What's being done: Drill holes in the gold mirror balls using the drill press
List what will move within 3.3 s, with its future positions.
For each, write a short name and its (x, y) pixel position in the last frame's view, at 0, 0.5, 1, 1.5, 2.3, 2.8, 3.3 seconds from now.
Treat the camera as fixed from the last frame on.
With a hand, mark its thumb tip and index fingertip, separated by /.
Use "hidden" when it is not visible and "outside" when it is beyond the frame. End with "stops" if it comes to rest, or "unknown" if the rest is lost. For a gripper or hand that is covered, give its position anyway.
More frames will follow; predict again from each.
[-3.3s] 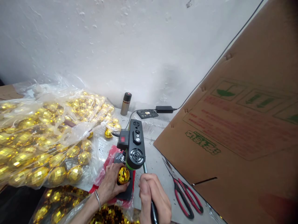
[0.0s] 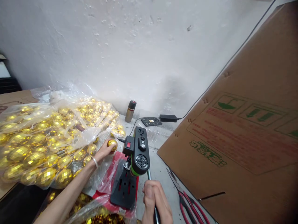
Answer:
gold mirror ball: (112, 146) (121, 181) (126, 183) (127, 183) stops
drill press lever with black grip: (152, 194) (155, 199) (154, 202) (149, 200) (148, 198) (145, 200) (156, 188)
left hand: (116, 144)/(114, 143) (124, 184)/(118, 171) (128, 190)/(128, 174) (129, 190)/(128, 178) (128, 190)/(127, 178) (130, 193)/(129, 176) (131, 195)/(129, 175)
right hand: (150, 185)/(142, 199) (149, 186)/(141, 195) (148, 188)/(140, 198) (146, 196)/(138, 207) (148, 197)/(136, 207) (141, 199)/(133, 206) (154, 180)/(148, 196)

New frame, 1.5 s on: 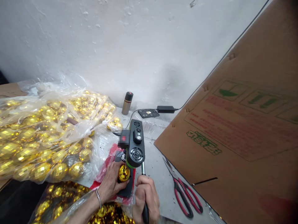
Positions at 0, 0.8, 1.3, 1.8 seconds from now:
drill press lever with black grip: (144, 190) (143, 188) (141, 189) (151, 179)
right hand: (141, 187)/(134, 197) (143, 187)/(132, 197) (137, 188)/(130, 195) (150, 171)/(144, 186)

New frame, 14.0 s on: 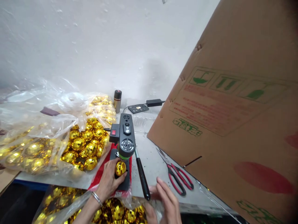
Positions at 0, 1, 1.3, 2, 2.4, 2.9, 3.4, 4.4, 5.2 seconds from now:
gold mirror ball: (121, 168) (123, 169) (123, 169) (123, 168) (123, 168) (113, 190) hidden hidden hidden
drill press lever with black grip: (142, 176) (139, 177) (139, 177) (139, 179) (135, 178) (145, 172) (142, 175) (144, 173) (146, 173)
left hand: (123, 172)/(120, 161) (125, 174)/(124, 164) (125, 174)/(124, 162) (125, 174)/(123, 160) (125, 173)/(123, 160) (117, 191)/(114, 177) unknown
right hand: (146, 196)/(152, 181) (138, 182)/(130, 190) (139, 182)/(130, 189) (138, 182)/(130, 189) (134, 184)/(127, 189) (142, 159)/(136, 177) (139, 165)/(133, 180) (139, 161)/(132, 174) (140, 162)/(132, 173)

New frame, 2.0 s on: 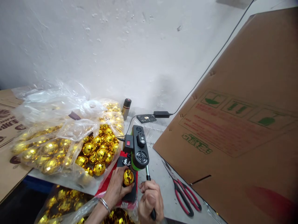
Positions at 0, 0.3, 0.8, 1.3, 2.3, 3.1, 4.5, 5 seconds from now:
gold mirror ball: (128, 177) (128, 177) (118, 199) hidden hidden hidden hidden hidden
gold mirror ball: hidden hidden hidden hidden (121, 174) (125, 176) (127, 179) (127, 178)
drill press lever with black grip: (150, 191) (145, 190) (160, 185) (157, 188) (159, 186) (160, 186) (151, 189) (150, 189)
left hand: (130, 184)/(128, 169) (130, 183)/(128, 168) (122, 201)/(119, 186) unknown
right hand: (152, 195)/(141, 201) (147, 196)/(137, 200) (158, 172)/(152, 189) (154, 177)/(149, 192) (155, 173)/(149, 186) (156, 174)/(148, 185) (153, 192)/(141, 201) (152, 193)/(142, 202)

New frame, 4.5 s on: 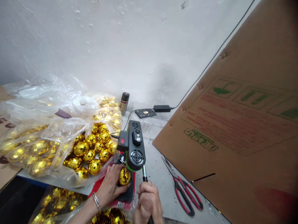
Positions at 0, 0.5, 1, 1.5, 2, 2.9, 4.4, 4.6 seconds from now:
gold mirror ball: hidden hidden hidden hidden hidden (102, 162) (124, 175) (124, 175)
drill press lever with black grip: (147, 192) (146, 192) (146, 193) (145, 191) (139, 192) (151, 194) (153, 195) (147, 194)
left hand: (126, 183)/(126, 168) (126, 183)/(126, 169) (125, 182)/(125, 168) (125, 181)/(126, 167) (125, 180)/(126, 166) (104, 167)/(103, 155) (127, 181)/(125, 170) (127, 182)/(125, 170)
right hand: (149, 196)/(135, 206) (148, 197)/(136, 206) (145, 197)/(135, 201) (146, 196)/(135, 201) (139, 196)/(132, 200) (149, 183)/(139, 195) (149, 185)/(142, 196) (147, 194)/(137, 205)

